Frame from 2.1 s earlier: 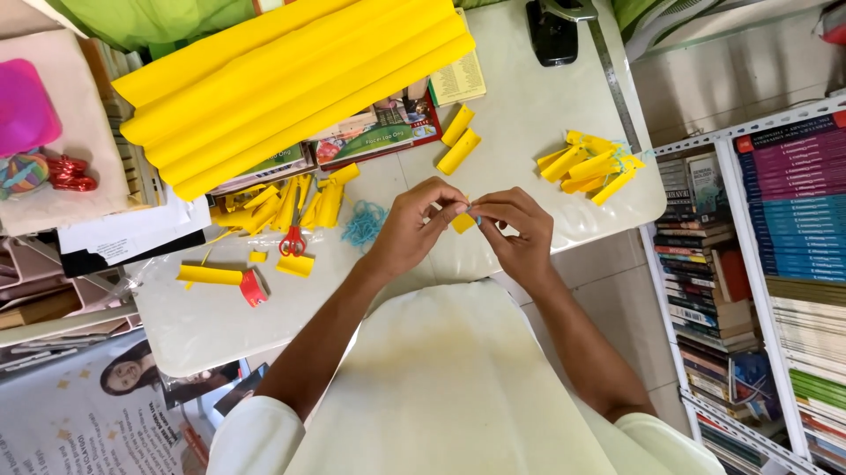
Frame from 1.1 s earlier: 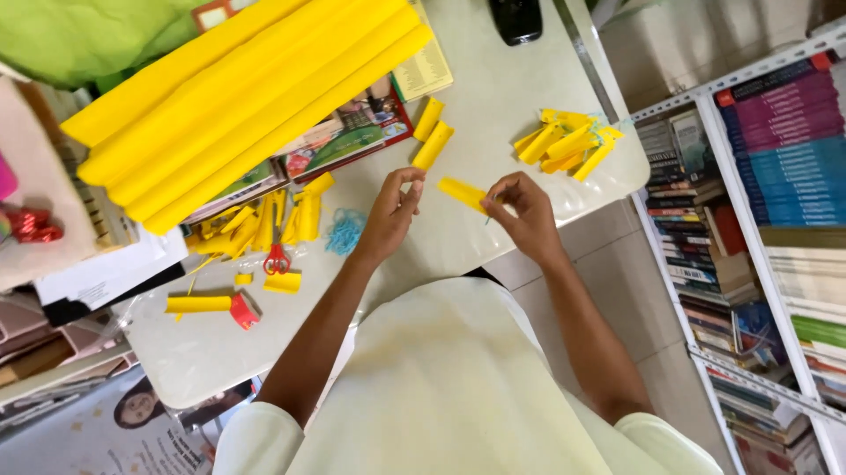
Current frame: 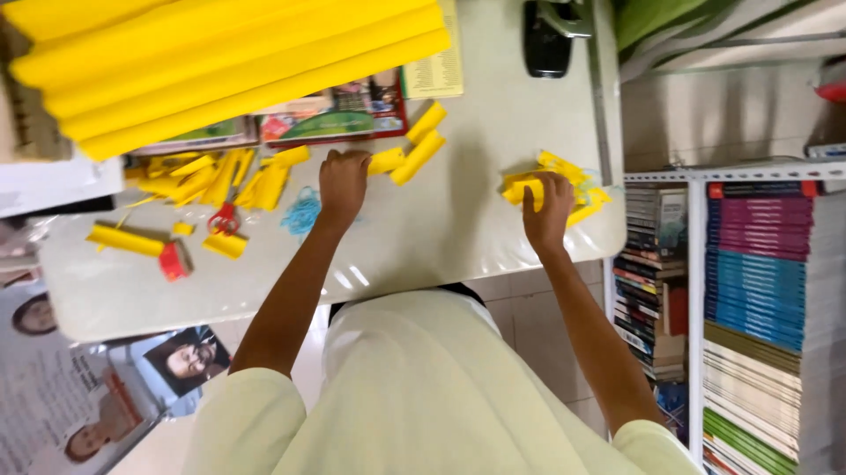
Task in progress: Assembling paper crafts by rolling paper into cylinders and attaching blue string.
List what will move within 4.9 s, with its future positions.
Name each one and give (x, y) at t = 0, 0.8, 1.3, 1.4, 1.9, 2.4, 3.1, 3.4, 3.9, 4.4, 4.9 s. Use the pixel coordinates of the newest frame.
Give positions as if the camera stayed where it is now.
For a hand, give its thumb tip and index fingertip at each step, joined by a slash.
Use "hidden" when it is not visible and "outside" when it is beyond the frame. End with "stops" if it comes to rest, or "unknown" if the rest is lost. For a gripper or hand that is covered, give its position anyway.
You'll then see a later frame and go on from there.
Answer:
curled yellow paper tag: (385, 161) (282, 222) (322, 227) (316, 226) (305, 221) (328, 227) (328, 255) (335, 259) (327, 246) (335, 236) (331, 244)
piece of blue string: hidden hidden (331, 202) (342, 197) (349, 209) (378, 209) (366, 225) (357, 232) (335, 225) (361, 229) (365, 222)
left hand: (367, 163)/(367, 163) (273, 225)/(271, 219) (312, 228)/(313, 222) (307, 227)/(308, 220) (299, 224)/(297, 220) (320, 232)/(329, 215) (318, 231)/(334, 239) (339, 230)/(344, 227) (329, 217)/(330, 215) (311, 226)/(311, 218) (310, 253)/(316, 231)
right hand: (528, 188)/(539, 172) (336, 208)/(332, 203) (341, 197)/(339, 195) (349, 192)/(346, 187) (349, 198)/(348, 198) (374, 212)/(375, 206) (359, 229)/(353, 221) (352, 237)/(348, 226) (351, 234)/(347, 229) (381, 230)/(373, 226) (380, 216)/(368, 217)

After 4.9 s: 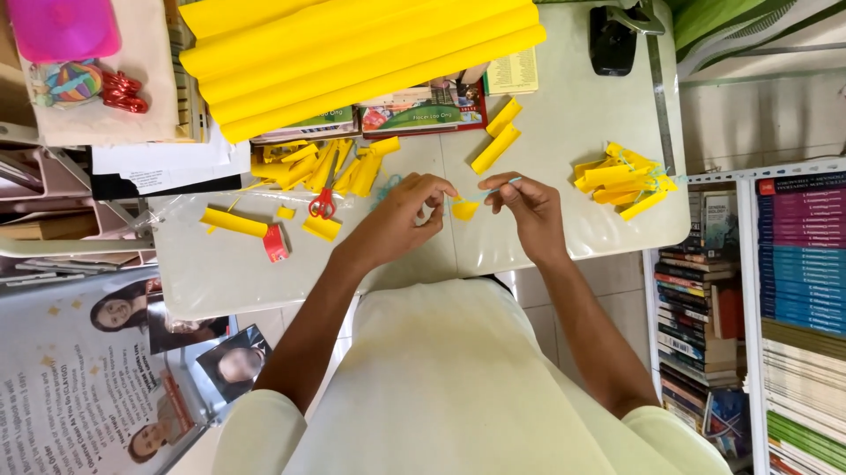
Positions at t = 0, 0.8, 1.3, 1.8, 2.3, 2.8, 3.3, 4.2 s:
curled yellow paper tag: (464, 208) (443, 214) (454, 213) (497, 213) (520, 216) (537, 222) (557, 216) (540, 208)
piece of blue string: (492, 190) (461, 203) (468, 207) (504, 201) (542, 199) (549, 211) (572, 209) (574, 194)
left hand: (441, 218)/(451, 196) (437, 217)/(443, 204) (451, 209)/(468, 198) (501, 217)/(507, 200) (529, 203)/(531, 195) (544, 205)/(543, 202) (561, 205)/(567, 199) (525, 196)/(518, 195)
right hand: (502, 186)/(489, 188) (466, 198)/(463, 194) (466, 210)/(461, 201) (507, 202)/(502, 201) (538, 201)/(533, 197) (557, 216)/(555, 210) (572, 207)/(578, 201) (568, 196)/(575, 192)

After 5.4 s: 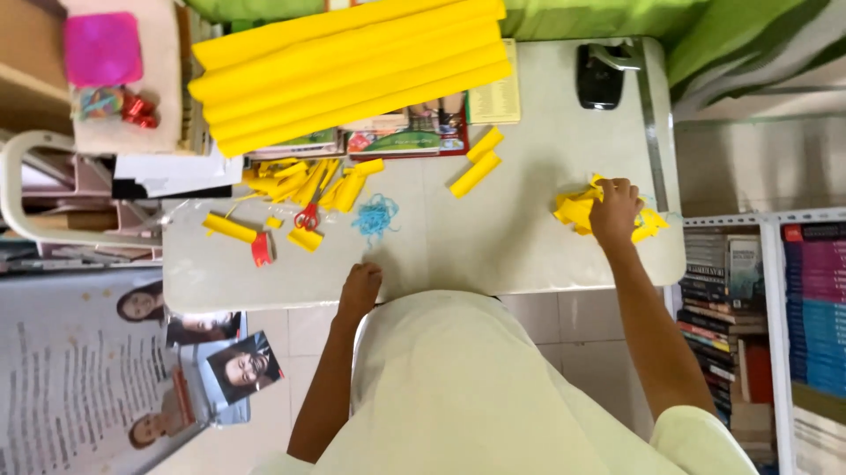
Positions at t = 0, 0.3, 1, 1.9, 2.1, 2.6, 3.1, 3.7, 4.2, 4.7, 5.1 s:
curled yellow paper tag: (475, 174) (475, 174) (475, 174) (476, 175) (484, 179) (520, 217) (522, 221) (530, 213) (518, 224) (497, 247) (499, 246)
piece of blue string: hidden hidden hidden (551, 256) (558, 232) (542, 205) (544, 215) (540, 230) (525, 216) (514, 222) (519, 224)
left hand: (381, 275)/(379, 269) (369, 278)/(367, 273) (355, 233)/(357, 230) (457, 180)/(457, 177) (464, 181)/(464, 177) (506, 207)/(517, 200) (513, 210)/(524, 203) (519, 218)/(538, 206) (515, 219)/(514, 211) (497, 211)/(493, 204) (501, 211)/(497, 209)
right hand: (591, 203)/(592, 185) (433, 228)/(430, 219) (432, 234)/(428, 229) (556, 249)/(551, 241) (565, 227)/(566, 223) (544, 210)/(540, 209) (548, 218)/(543, 216) (537, 213)/(529, 206) (524, 223)/(522, 204) (521, 227)/(516, 218) (519, 230)/(518, 224)

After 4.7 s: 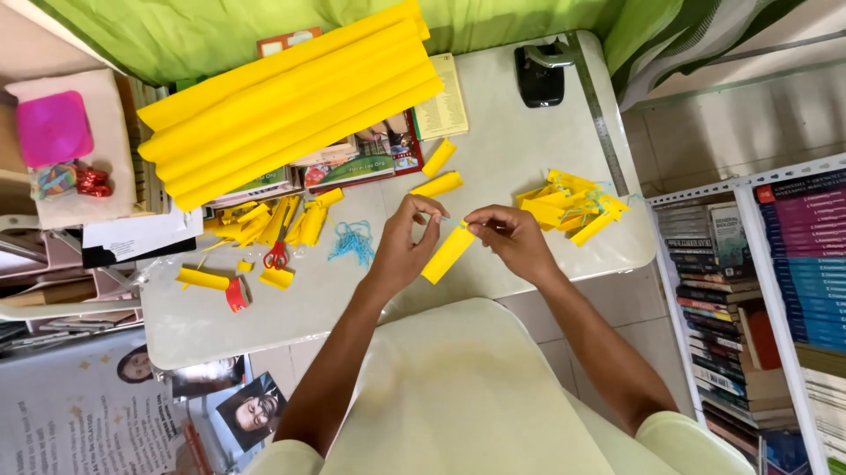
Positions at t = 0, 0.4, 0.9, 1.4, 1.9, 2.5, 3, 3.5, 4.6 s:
curled yellow paper tag: (448, 253) (449, 252) (406, 247) (351, 271) (266, 273) (286, 288) (306, 303) (308, 284) (436, 240)
piece of blue string: (465, 224) (471, 226) (434, 229) (376, 237) (304, 259) (322, 245) (308, 252) (326, 257) (439, 221)
left hand: (440, 218)/(435, 212) (441, 218)/(438, 217) (409, 228)/(406, 226) (336, 249)/(333, 243) (242, 246)/(243, 255) (275, 263)/(279, 259) (280, 279)/(275, 269) (290, 270)/(285, 260) (408, 222)/(404, 206)
right hand: (473, 229)/(467, 221) (471, 232)/(470, 226) (459, 234)/(452, 230) (404, 238)/(397, 232) (348, 252)/(342, 257) (334, 238)/(319, 240) (320, 259)/(315, 246) (338, 249)/(332, 240) (446, 223)/(441, 218)

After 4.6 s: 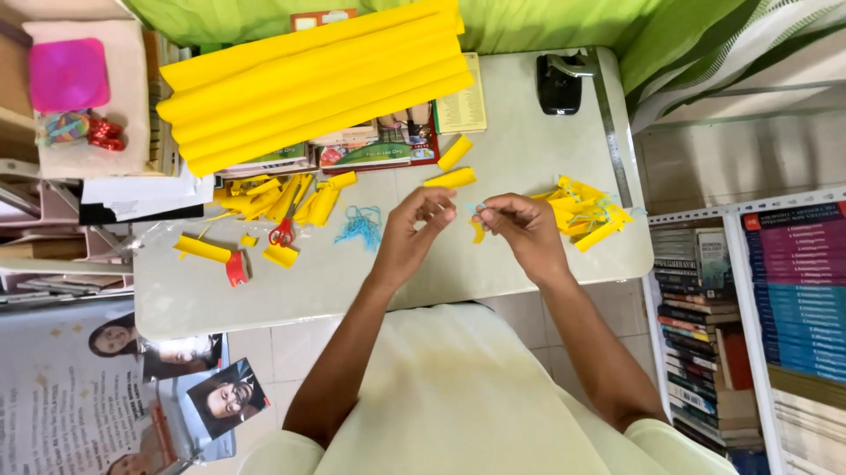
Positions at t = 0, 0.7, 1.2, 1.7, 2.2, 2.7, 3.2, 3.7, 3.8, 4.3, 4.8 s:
curled yellow paper tag: (477, 230) (487, 234) (494, 237) (480, 228) (475, 234) (474, 206) (481, 226) (492, 230) (494, 230) (595, 229) hidden
piece of blue string: (477, 212) (483, 214) (486, 214) (480, 210) (484, 224) (507, 205) (517, 208) (534, 208) (530, 212) (599, 215) hidden
left hand: (452, 210)/(448, 194) (480, 218)/(475, 216) (486, 224)/(482, 216) (479, 218)/(471, 211) (477, 225)/(478, 219) (452, 210)/(450, 208) (458, 233)/(454, 229) (486, 230)/(486, 231) (489, 227)/(488, 227) (439, 198)/(433, 181) (448, 188)/(442, 176)
right hand: (484, 215)/(479, 210) (493, 215)/(493, 215) (492, 220)/(494, 210) (487, 221)/(492, 212) (484, 228)/(486, 221) (520, 208)/(525, 206) (545, 197)/(534, 204) (541, 208)/(536, 205) (522, 223)/(525, 214) (590, 219)/(600, 213) (568, 268)/(586, 257)

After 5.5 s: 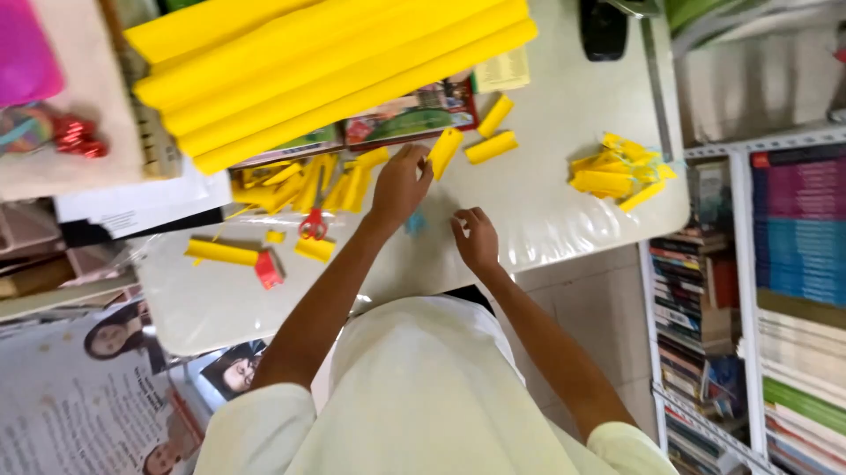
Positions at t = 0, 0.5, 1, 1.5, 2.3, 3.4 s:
curled yellow paper tag: (443, 152) (328, 240) (364, 238) (408, 231) (517, 250) (560, 284)
piece of blue string: hidden hidden (416, 201) (436, 197) (510, 194) (531, 223)
left hand: (430, 164)/(427, 156) (338, 243)/(332, 242) (370, 228)/(366, 228) (405, 219)/(401, 222) (492, 234)/(488, 227) (521, 226)/(523, 229)
right hand: (453, 221)/(456, 215) (407, 187)/(408, 186) (418, 188)/(418, 189) (441, 199)/(436, 196) (507, 196)/(511, 191) (533, 225)/(534, 220)

